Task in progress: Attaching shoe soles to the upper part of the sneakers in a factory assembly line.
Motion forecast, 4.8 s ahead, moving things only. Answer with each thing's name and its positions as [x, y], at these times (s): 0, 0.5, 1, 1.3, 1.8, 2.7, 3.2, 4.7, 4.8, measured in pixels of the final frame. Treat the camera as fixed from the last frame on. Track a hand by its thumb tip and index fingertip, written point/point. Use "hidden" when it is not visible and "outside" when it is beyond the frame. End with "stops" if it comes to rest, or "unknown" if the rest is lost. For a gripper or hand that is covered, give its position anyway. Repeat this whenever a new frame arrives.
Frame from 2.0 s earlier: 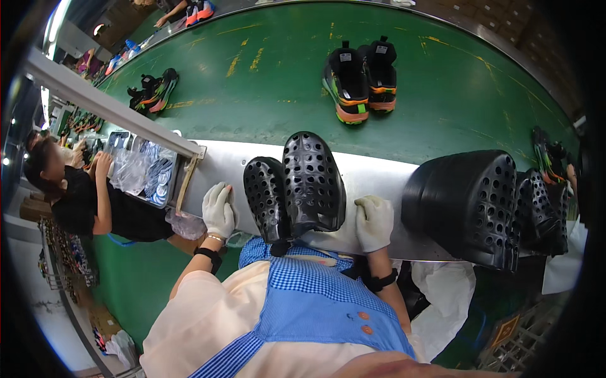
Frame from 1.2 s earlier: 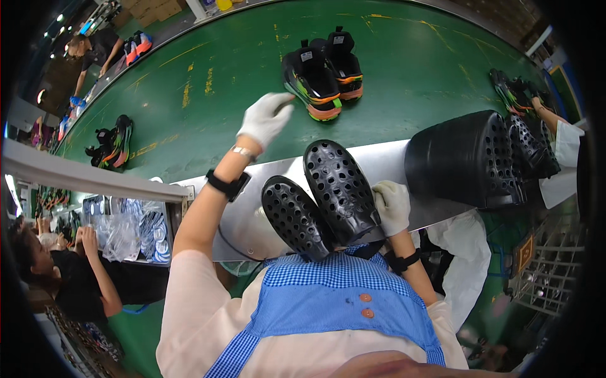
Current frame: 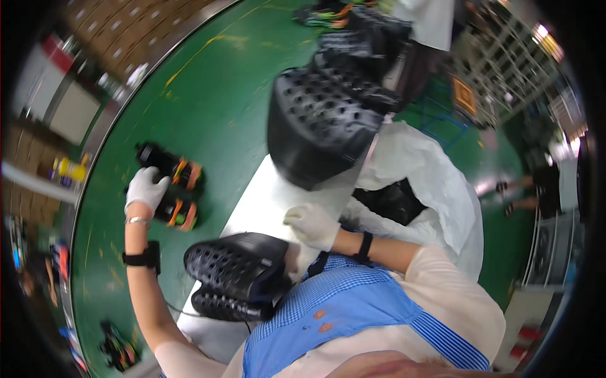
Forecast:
black sneaker with orange and green sole: [169, 208] [167, 213] [167, 213] [151, 212] [153, 218] [157, 237] [157, 237] [157, 237] [145, 240]
black sneaker with orange and green sole: [172, 166] [167, 168] [181, 172] [175, 198] stops
black perforated plastic shoe insert: [324, 109] [324, 109] [324, 109] [324, 109] [323, 103] [326, 58] [223, 157] [161, 195] [170, 193]
left hand: [168, 183]/[159, 181] [188, 184]/[188, 182] [195, 192]/[195, 188] [177, 208]/[167, 191] [179, 233]/[162, 226] [169, 227]/[152, 215] [200, 274]/[206, 255] [127, 215]/[141, 207] [173, 225]/[168, 220]
right hand: [296, 225]/[289, 225] [294, 228]/[288, 225] [289, 226]/[285, 224] [291, 227]/[285, 226] [375, 156]/[367, 139] [372, 132]/[364, 94] [248, 162]/[238, 171] [147, 221]/[157, 193] [157, 212]/[170, 188]

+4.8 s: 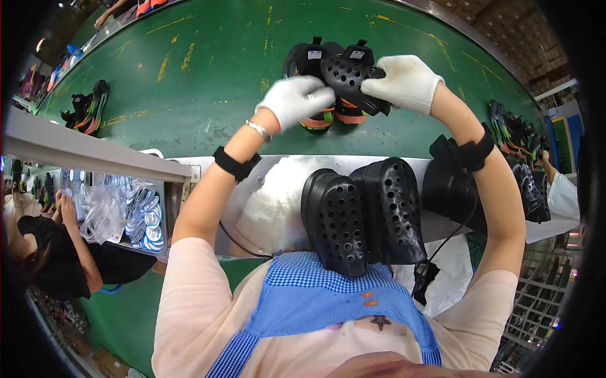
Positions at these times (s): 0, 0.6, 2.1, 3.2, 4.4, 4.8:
black sneaker with orange and green sole: [308, 78] [312, 88] [306, 91] [298, 94] [263, 94] [263, 94]
black sneaker with orange and green sole: [352, 102] [352, 102] [352, 102] [352, 102] [352, 102] [319, 92]
black perforated plastic shoe insert: [352, 82] [331, 86] hidden hidden hidden hidden
black perforated plastic shoe insert: hidden hidden hidden [544, 233] [353, 72] [359, 110]
left hand: [328, 101]/[319, 91] [347, 130]/[337, 124] [333, 133]/[321, 130] [287, 101]/[289, 78] [341, 70]/[345, 75] [341, 129]/[342, 122]
right hand: [363, 86]/[381, 87] [334, 88]/[349, 84] [548, 246]/[555, 236] [538, 257]/[551, 243] [379, 88]/[392, 87] [376, 115]/[393, 115]

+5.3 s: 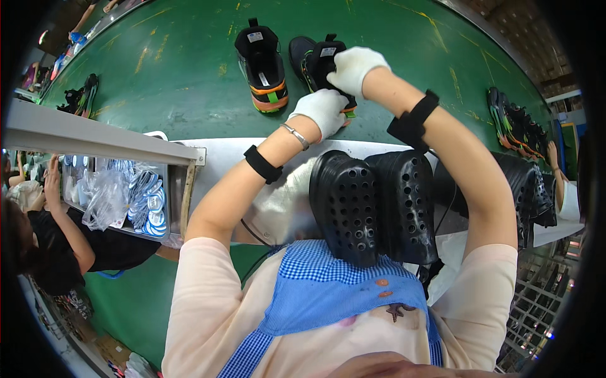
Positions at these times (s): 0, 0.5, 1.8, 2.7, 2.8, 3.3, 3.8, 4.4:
black sneaker with orange and green sole: [262, 69] [262, 69] [262, 69] [262, 69] [262, 69] [229, 54] [243, 55] [250, 60]
black sneaker with orange and green sole: [320, 72] [315, 70] [303, 72] [293, 76] [293, 76] [314, 71] stops
left hand: [343, 116]/[339, 110] [347, 117]/[332, 115] [330, 120]/[310, 116] [290, 119]/[276, 97] [286, 118]/[274, 94] [252, 67]/[232, 68] [271, 57]/[242, 56] [267, 76]/[266, 48]
right hand: [333, 75]/[345, 74] [322, 87]/[329, 83] [370, 41]/[372, 35] [414, 210]/[414, 207] [416, 209]/[416, 207] [420, 209]/[421, 206] [419, 209]/[418, 208] [415, 209]/[414, 209]

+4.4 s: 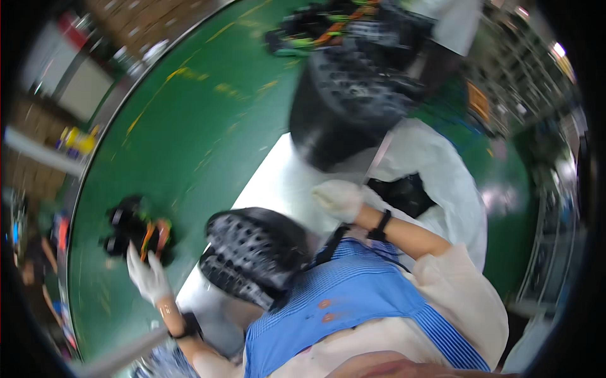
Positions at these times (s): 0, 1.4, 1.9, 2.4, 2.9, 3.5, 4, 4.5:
left hand: [150, 251]/[132, 239] [420, 239]/[419, 210] [334, 238]/[334, 215] [200, 290]/[193, 278] [201, 294]/[195, 282] [209, 298]/[205, 286] [219, 298]/[213, 287] [205, 262]/[197, 254]
right hand: [319, 198]/[321, 197] [304, 183]/[308, 184] [304, 185]/[307, 185] [316, 177]/[313, 178] [311, 177]/[306, 180] [315, 179]/[311, 180] [323, 185]/[327, 187] [336, 184]/[334, 182]

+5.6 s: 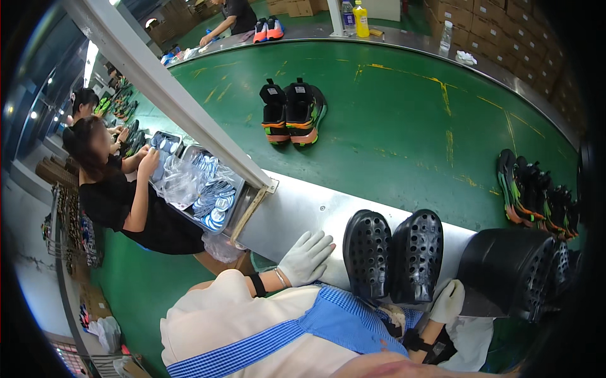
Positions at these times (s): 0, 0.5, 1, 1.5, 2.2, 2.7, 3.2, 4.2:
right hand: [454, 283]/[454, 282] [456, 286]/[458, 285] [458, 288]/[462, 285] [459, 287]/[466, 281] [459, 286]/[465, 283] [458, 290]/[467, 283] [463, 287]/[464, 285] [458, 286]/[460, 285]

